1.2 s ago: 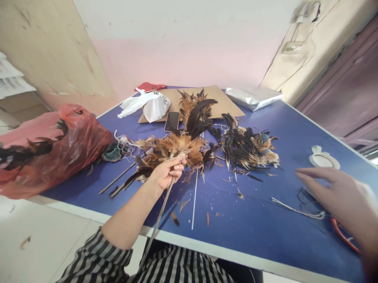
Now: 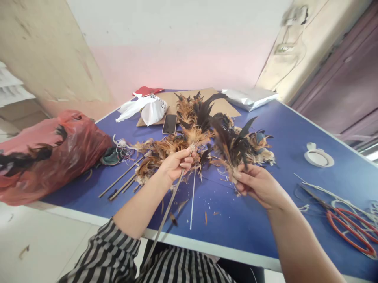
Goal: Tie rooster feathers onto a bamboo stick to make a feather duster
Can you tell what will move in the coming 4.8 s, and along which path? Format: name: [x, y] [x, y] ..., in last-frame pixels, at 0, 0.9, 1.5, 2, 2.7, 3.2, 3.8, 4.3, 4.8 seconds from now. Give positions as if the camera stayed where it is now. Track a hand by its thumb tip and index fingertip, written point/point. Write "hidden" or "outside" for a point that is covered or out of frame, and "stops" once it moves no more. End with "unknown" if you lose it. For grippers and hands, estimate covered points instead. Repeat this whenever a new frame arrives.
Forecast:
bamboo stick with tied feathers: [194, 144] [201, 156] [203, 154] [204, 153] [205, 155] [204, 152] [203, 151] [202, 160] [196, 163]
bunch of long black feathers: [232, 148] [217, 144] [220, 146] [222, 147] [222, 148] [223, 148] [223, 146] hidden hidden
thin binding thread: hidden hidden hidden hidden hidden hidden hidden [200, 174] [191, 183]
left hand: [192, 153]/[195, 150] [201, 161]/[202, 161] [205, 161]/[203, 163] [204, 160]/[204, 162] [206, 163]/[206, 163] [203, 161]/[203, 159] [203, 160]/[203, 159] [199, 169]/[202, 167] [189, 174]/[195, 167]
right hand: [232, 174]/[235, 178] [205, 163]/[209, 166] [204, 166]/[207, 166] [207, 162]/[210, 163] [209, 162]/[210, 166] [204, 167]/[203, 165] [201, 169]/[200, 167] [199, 175]/[194, 182] [195, 182]/[195, 191]

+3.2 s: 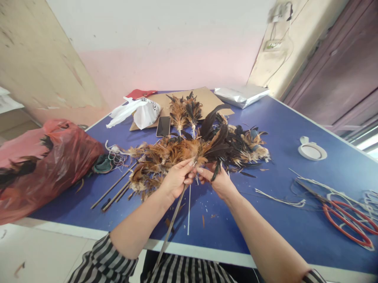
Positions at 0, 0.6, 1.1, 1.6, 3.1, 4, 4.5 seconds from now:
bamboo stick with tied feathers: [197, 154] [195, 153] [196, 163] [189, 167] [179, 168] [187, 174] [176, 236]
thin binding thread: hidden hidden [192, 177] [185, 187] [172, 202] [182, 197] [186, 185]
left hand: [196, 164]/[197, 162] [195, 163]/[196, 161] [193, 173]/[196, 170] [182, 179]/[188, 170] [173, 177]/[175, 176] [175, 187]/[183, 184] [154, 228]/[167, 223]
right hand: [198, 170]/[197, 167] [194, 173]/[194, 169] [192, 179]/[188, 187] [189, 186]/[189, 196] [176, 201]/[172, 205] [185, 196]/[189, 203] [190, 184]/[190, 185]

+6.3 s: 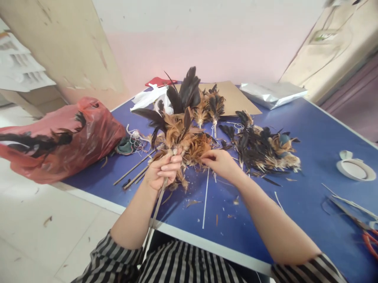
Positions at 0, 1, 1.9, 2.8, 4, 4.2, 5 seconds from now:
bamboo stick with tied feathers: [176, 145] [198, 153] [205, 155] [203, 154] [212, 157] [220, 159] [212, 202]
small bunch of brown feathers: [200, 148] [227, 156] [215, 159] [211, 153] hidden hidden hidden
thin binding thread: hidden hidden hidden [208, 171] [211, 176] [213, 177] [255, 147]
left hand: [172, 156]/[177, 149] [197, 166]/[202, 159] [203, 169]/[207, 166] [198, 167]/[197, 164] [210, 167]/[209, 171] [210, 171]/[216, 167] [193, 196]/[203, 196]
right hand: [204, 160]/[200, 161] [225, 165]/[228, 168] [211, 168]/[211, 169] [210, 172]/[207, 176] [213, 178]/[207, 183] [218, 179]/[209, 181] [260, 149]/[252, 148]

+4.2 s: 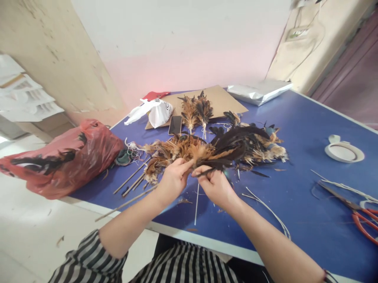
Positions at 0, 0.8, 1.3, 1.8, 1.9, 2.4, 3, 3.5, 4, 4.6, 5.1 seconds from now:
bamboo stick with tied feathers: [200, 157] [191, 194] [173, 139] [199, 189] [196, 189] [176, 148] [169, 155] [126, 171] [103, 175] [119, 171] [143, 160]
thin binding thread: [194, 174] [222, 142] [193, 190] [218, 146] [216, 147] [221, 178] [231, 199] hidden hidden hidden hidden
left hand: [191, 169]/[198, 165] [173, 191]/[184, 191] [175, 149]/[177, 147] [179, 191]/[191, 192] [176, 197]/[191, 196] [174, 157]/[175, 155] [166, 164]/[168, 160] [127, 189]/[129, 180] [104, 191]/[101, 185] [120, 189]/[118, 180] [141, 174]/[145, 164]
right hand: [198, 175]/[191, 177] [225, 143]/[222, 144] [197, 190]/[196, 200] [222, 150]/[218, 153] [219, 148]/[215, 151] [223, 176]/[218, 180] [235, 199]/[235, 207] [176, 183]/[173, 184] [166, 173]/[168, 176] [178, 164]/[182, 165] [180, 162]/[182, 165]

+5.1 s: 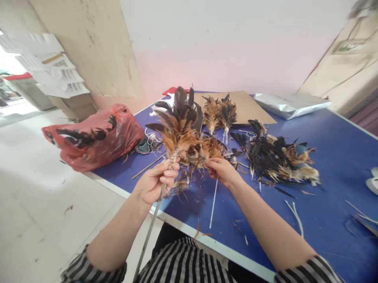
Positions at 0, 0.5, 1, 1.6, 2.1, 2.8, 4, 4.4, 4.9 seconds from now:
bamboo stick with tied feathers: [174, 153] [240, 153] [246, 160] [247, 160] [248, 162] [246, 163] [240, 159] [234, 169] [216, 160]
small bunch of brown feathers: [210, 151] [261, 159] [252, 162] [252, 164] [253, 164] [251, 165] hidden hidden hidden
thin binding thread: hidden hidden hidden hidden hidden hidden [234, 176] [237, 178] [270, 175]
left hand: [169, 167]/[175, 157] [237, 163]/[239, 162] [244, 169]/[244, 167] [246, 169]/[244, 172] [248, 170]/[244, 177] [247, 169]/[243, 177] [237, 165]/[230, 173] [220, 175]/[230, 168] [199, 160]/[207, 160]
right hand: [203, 161]/[203, 165] [256, 167]/[255, 168] [247, 171]/[245, 174] [247, 171]/[245, 171] [246, 173]/[248, 167] [243, 171]/[245, 169] [243, 182]/[231, 177] [244, 183]/[233, 180] [274, 179]/[263, 178]

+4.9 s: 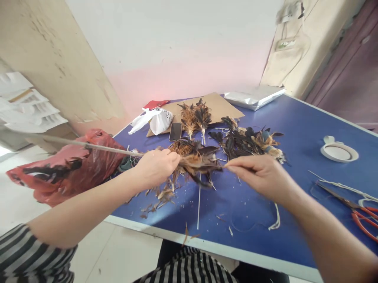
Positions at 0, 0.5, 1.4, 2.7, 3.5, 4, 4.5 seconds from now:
bamboo stick with tied feathers: [186, 163] [191, 152] [198, 177] [175, 155] [166, 154] [169, 155] [171, 157]
small bunch of brown feathers: hidden hidden hidden hidden [189, 154] [190, 154] [197, 156]
thin binding thread: [226, 166] [216, 169] [200, 173] [275, 162] hidden hidden hidden
left hand: [170, 167]/[179, 164] [187, 158]/[187, 163] [184, 186]/[189, 185] [173, 164]/[174, 160] [166, 164]/[165, 160] [168, 165]/[167, 162] [172, 166]/[170, 163]

